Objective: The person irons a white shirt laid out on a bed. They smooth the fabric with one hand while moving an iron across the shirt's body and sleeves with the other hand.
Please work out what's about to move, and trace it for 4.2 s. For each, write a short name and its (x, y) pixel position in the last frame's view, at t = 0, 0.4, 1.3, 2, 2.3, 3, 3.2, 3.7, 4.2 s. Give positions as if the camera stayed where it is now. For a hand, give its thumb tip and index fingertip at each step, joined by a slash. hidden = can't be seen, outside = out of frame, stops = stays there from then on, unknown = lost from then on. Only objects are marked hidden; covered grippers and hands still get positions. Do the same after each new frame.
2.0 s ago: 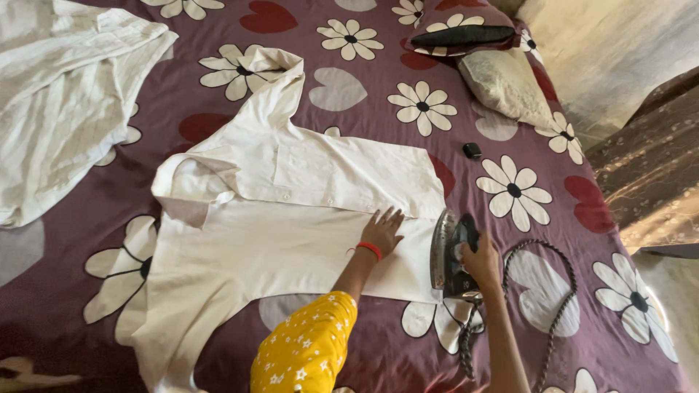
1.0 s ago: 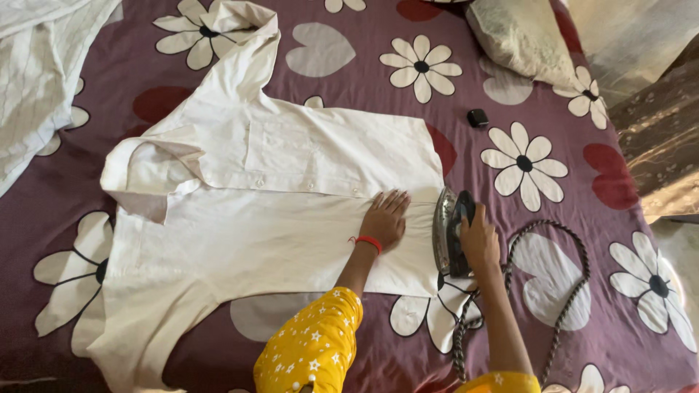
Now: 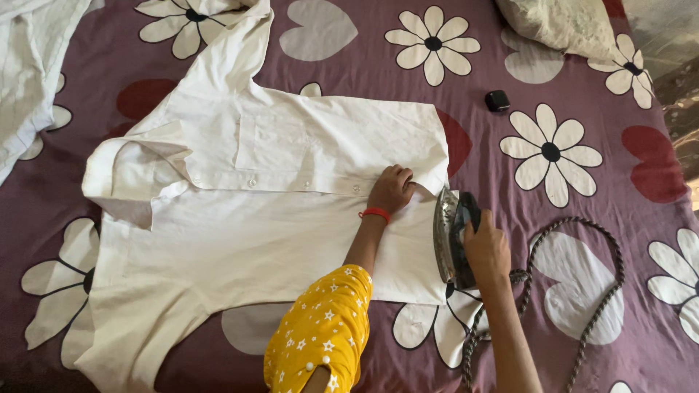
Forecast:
black and silver corded iron: (455, 238) (455, 242) (446, 244) (460, 230) (466, 228) (397, 250) (388, 238) (397, 238) (386, 232)
left hand: (413, 183)/(410, 178) (425, 196)/(416, 180) (429, 192)/(414, 183) (420, 184)/(409, 175) (419, 209)/(409, 177) (374, 181)/(372, 184) (370, 186)/(369, 186) (368, 183)/(367, 181) (366, 179)/(364, 177)
right hand: (464, 222)/(479, 217) (468, 223)/(482, 218) (459, 236)/(472, 229) (471, 216)/(489, 210) (478, 213)/(494, 210) (406, 235)/(419, 228) (396, 220)/(409, 212) (404, 221)/(418, 214) (393, 216)/(407, 211)

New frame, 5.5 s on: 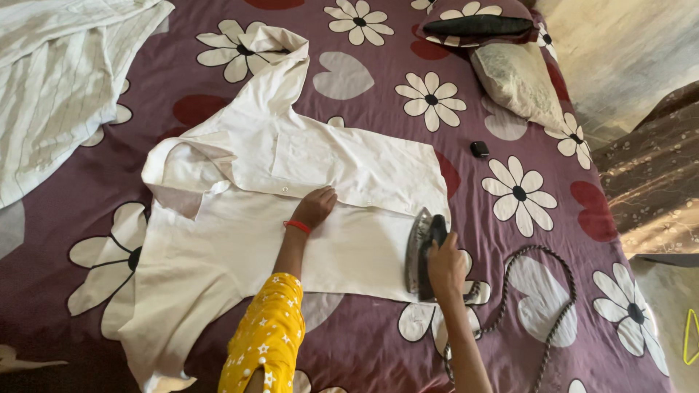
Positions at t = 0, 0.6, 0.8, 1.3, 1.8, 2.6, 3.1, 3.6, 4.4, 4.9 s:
black and silver corded iron: (425, 254) (352, 233) (359, 233) (359, 231) (377, 245) (438, 271) (312, 246) (320, 235) (323, 237) (415, 260)
left hand: (331, 201)/(333, 197) (330, 197)/(329, 194) (332, 196)/(329, 194) (330, 194)/(328, 191) (328, 193)/(327, 191) (298, 198)/(301, 192) (294, 195)/(293, 189) (289, 193)/(290, 188) (282, 187)/(285, 183) (282, 185)/(283, 181)
right hand: (433, 242)/(448, 240) (359, 217)/(371, 213) (364, 217)/(376, 214) (364, 214)/(376, 209) (388, 234)/(401, 228) (446, 256)/(461, 252) (319, 230)/(323, 201) (326, 219)/(333, 190) (332, 225)/(341, 195) (426, 249)/(442, 227)

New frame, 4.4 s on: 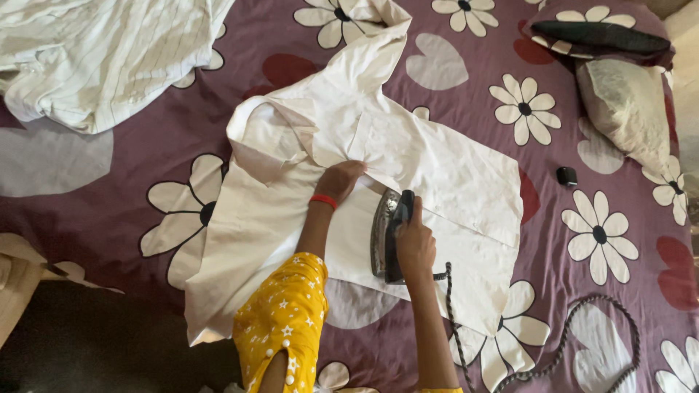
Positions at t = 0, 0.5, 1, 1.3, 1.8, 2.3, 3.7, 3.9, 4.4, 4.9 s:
black and silver corded iron: (391, 235) (472, 281) (512, 314) (468, 275) (335, 219) (337, 220) (492, 305) (492, 303) (473, 264) (497, 272)
left hand: (359, 174)/(362, 171) (360, 173)/(363, 169) (349, 181)/(357, 170) (335, 175)/(340, 167) (314, 170)/(322, 156) (307, 168)/(314, 161) (315, 176)/(320, 168) (379, 217)/(388, 202) (430, 254)/(436, 232) (431, 249)/(440, 229)
right hand: (403, 225)/(420, 199) (488, 274)/(511, 256) (529, 304)/(554, 282) (483, 266)/(502, 230) (345, 206)/(350, 167) (350, 207)/(359, 169) (510, 298)/(532, 271) (510, 294)/(533, 268) (487, 255)/(502, 229) (511, 265)/(531, 240)

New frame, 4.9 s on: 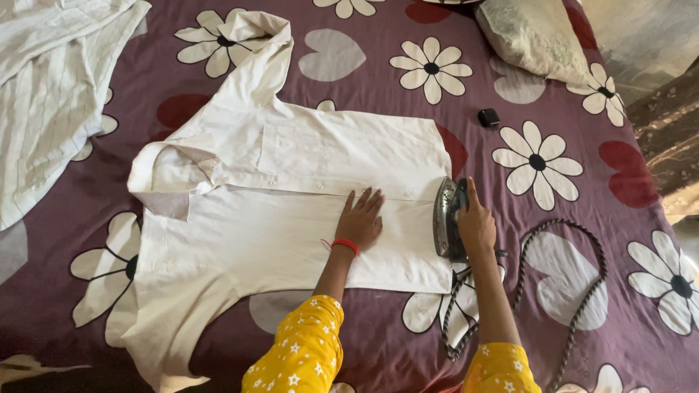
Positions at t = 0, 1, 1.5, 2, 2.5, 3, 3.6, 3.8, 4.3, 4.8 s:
black and silver corded iron: (451, 218) (433, 190) (429, 189) (426, 191) (415, 184) (422, 175) (370, 174) stops
left hand: (379, 219)/(382, 197) (372, 212)/(376, 191) (371, 213)/(376, 192) (367, 217)/(372, 195) (368, 216)/(374, 195) (369, 217)/(373, 195) (362, 218)/(358, 180) (365, 217)/(361, 179) (365, 215)/(359, 184) (259, 235)/(247, 209)
right hand: (462, 207)/(472, 176) (438, 181)/(448, 172) (438, 183)/(446, 174) (432, 185)/(441, 176) (424, 177)/(436, 172) (430, 163)/(443, 160) (375, 156)/(391, 158) (369, 151)/(383, 153) (373, 154)/(382, 133) (376, 156)/(372, 126)

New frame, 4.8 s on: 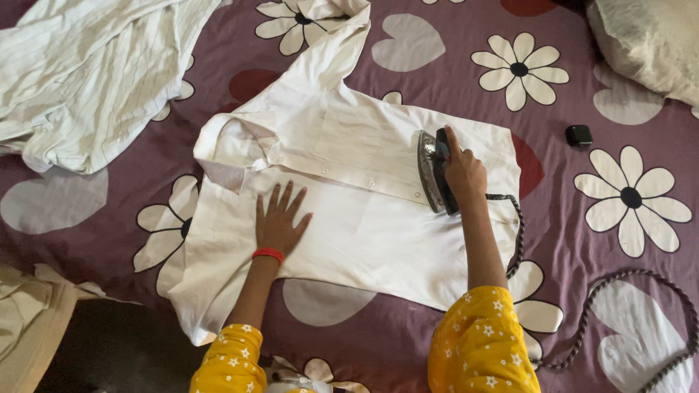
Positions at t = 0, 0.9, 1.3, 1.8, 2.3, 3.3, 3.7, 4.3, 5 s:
black and silver corded iron: (437, 171) (436, 159) (436, 147) (381, 155) (425, 145) (355, 168) (365, 161) (376, 146) (332, 145)
left hand: (312, 216)/(306, 188) (251, 200)/(239, 176) stops
right hand: (448, 158)/(449, 125) (450, 145)/(451, 112) (445, 132)/(446, 98) (393, 143)/(392, 107) (441, 134)/(443, 102) (363, 160)/(367, 147) (375, 154)/(377, 141) (376, 133)/(392, 125) (338, 134)/(340, 119)

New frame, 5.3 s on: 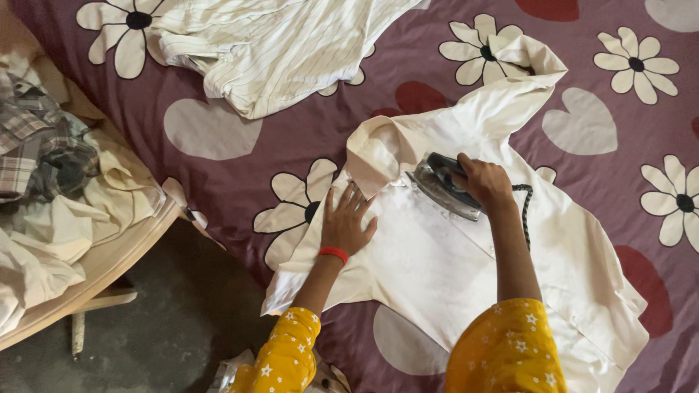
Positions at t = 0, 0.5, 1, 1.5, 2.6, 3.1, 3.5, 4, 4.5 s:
black and silver corded iron: (446, 188) (460, 189) (550, 237) (679, 305) (624, 284) (630, 292) (555, 244) (592, 265) (595, 275)
left hand: (374, 218)/(373, 191) (376, 217)/(375, 190) (376, 215)/(376, 189) (381, 221)/(382, 193) (432, 238)/(439, 221) (508, 269)/(525, 249) (511, 268)/(528, 246) (506, 270)/(523, 249) (506, 265)/(522, 244)
right hand: (451, 175)/(465, 166) (474, 180)/(487, 169) (567, 223)/(589, 229) outside (651, 280)/(681, 257) (656, 274)/(689, 259) (579, 228)/(597, 206) (615, 250)/(638, 233) (620, 260)/(644, 244)

